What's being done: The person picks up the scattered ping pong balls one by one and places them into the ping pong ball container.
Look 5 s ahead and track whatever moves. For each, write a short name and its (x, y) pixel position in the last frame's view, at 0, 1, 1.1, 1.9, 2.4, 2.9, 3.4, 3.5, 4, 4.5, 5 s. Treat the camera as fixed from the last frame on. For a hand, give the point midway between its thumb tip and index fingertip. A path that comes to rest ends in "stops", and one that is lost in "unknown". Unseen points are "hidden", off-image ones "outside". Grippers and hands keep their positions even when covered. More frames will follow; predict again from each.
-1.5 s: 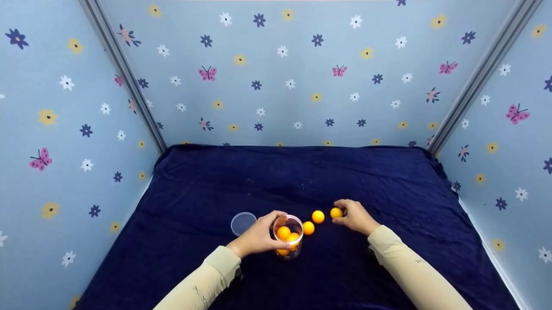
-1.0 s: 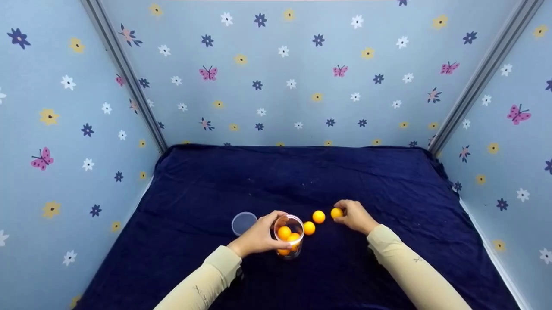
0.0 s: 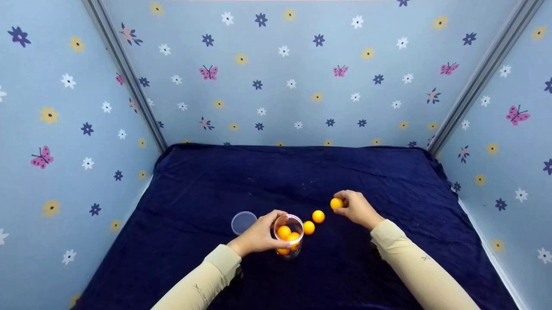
orange ping pong ball: (336, 203) (327, 200) (326, 200) (316, 202) (307, 208) (300, 215) (295, 222) (294, 223) stops
right hand: (328, 200) (319, 196) (319, 196) (308, 198) (300, 204) (293, 212) (288, 218) (287, 220) (286, 224) (289, 222) (300, 209)

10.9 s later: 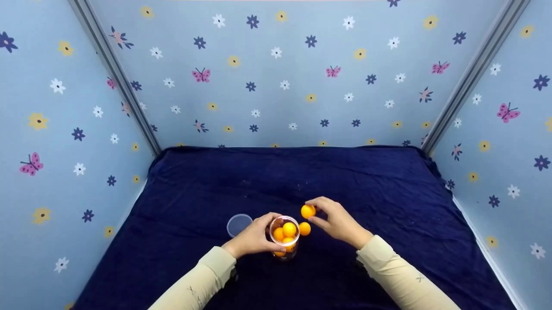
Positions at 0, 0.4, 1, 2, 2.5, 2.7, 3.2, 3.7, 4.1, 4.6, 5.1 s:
orange ping pong ball: (308, 211) (304, 212) (296, 217) (288, 229) stops
right hand: (301, 207) (297, 207) (289, 213) (282, 227) (281, 227) (282, 228) (286, 223) (292, 216) (297, 217) stops

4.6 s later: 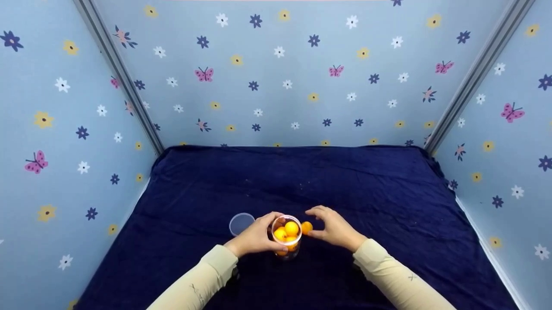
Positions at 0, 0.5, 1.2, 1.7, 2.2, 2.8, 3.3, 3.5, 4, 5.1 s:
orange ping pong ball: (306, 227) (306, 227) (306, 227) (306, 225) (307, 219) (309, 211) (308, 210) (306, 211) (303, 214) (292, 227)
right hand: (300, 219) (300, 219) (298, 221) (297, 223) (299, 215) (302, 207) (300, 207) (299, 207) (297, 211) (286, 224)

